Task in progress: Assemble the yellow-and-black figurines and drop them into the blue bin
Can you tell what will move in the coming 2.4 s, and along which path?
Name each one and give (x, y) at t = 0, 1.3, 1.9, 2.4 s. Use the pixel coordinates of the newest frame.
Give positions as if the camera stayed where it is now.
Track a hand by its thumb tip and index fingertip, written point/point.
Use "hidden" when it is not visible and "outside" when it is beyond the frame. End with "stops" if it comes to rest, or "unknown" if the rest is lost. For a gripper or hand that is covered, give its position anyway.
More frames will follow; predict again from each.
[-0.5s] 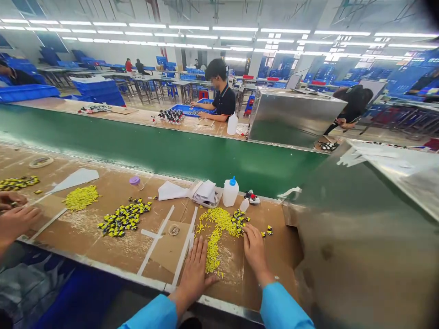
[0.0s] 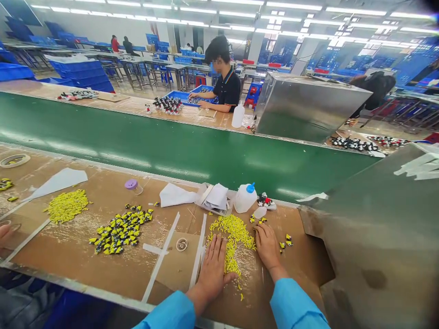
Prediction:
pile of small yellow plastic pieces: (232, 239) (227, 259) (233, 257) (234, 251)
left hand: (233, 271)/(225, 240) (225, 231)/(225, 221) (230, 243)/(229, 228) (232, 252)/(227, 233)
right hand: (256, 233)/(253, 228) (233, 231)/(225, 223) (242, 242)/(238, 228) (242, 243)/(239, 233)

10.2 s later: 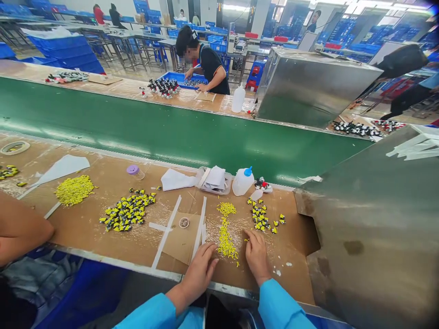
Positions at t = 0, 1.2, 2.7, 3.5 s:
pile of small yellow plastic pieces: (226, 236) (228, 241) (223, 230) (240, 232)
left hand: (215, 259)/(219, 246) (230, 250)/(230, 226) (224, 232)/(224, 222) (228, 227)/(227, 220)
right hand: (252, 240)/(245, 229) (234, 231)/(224, 222) (226, 235)/(227, 236) (247, 219)/(242, 226)

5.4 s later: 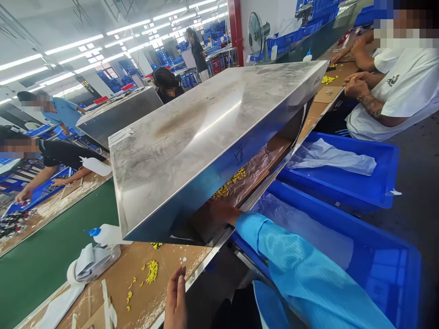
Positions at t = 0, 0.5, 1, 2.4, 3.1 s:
pile of small yellow plastic pieces: (151, 271) (151, 271) (151, 271) (148, 290) hidden
left hand: (181, 276)/(182, 269) (183, 284)/(184, 275) (149, 313)/(145, 303) outside outside/(102, 327)

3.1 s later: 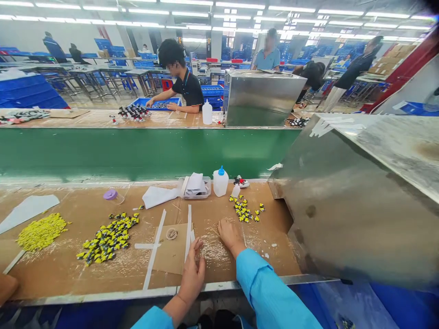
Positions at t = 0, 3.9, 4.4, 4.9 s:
right hand: (216, 225)/(218, 224) (395, 209)/(397, 206) unknown

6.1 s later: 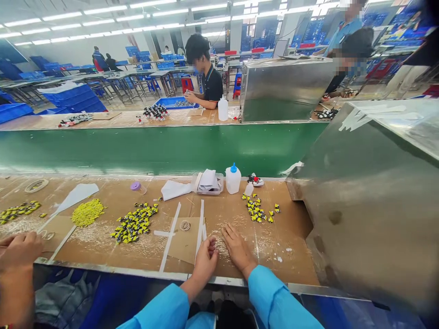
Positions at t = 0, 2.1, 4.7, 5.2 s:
left hand: (217, 251)/(216, 240) (226, 248)/(225, 239) (288, 271)/(268, 250) (289, 274)/(269, 256)
right hand: (227, 240)/(221, 230) (260, 225)/(259, 243) unknown

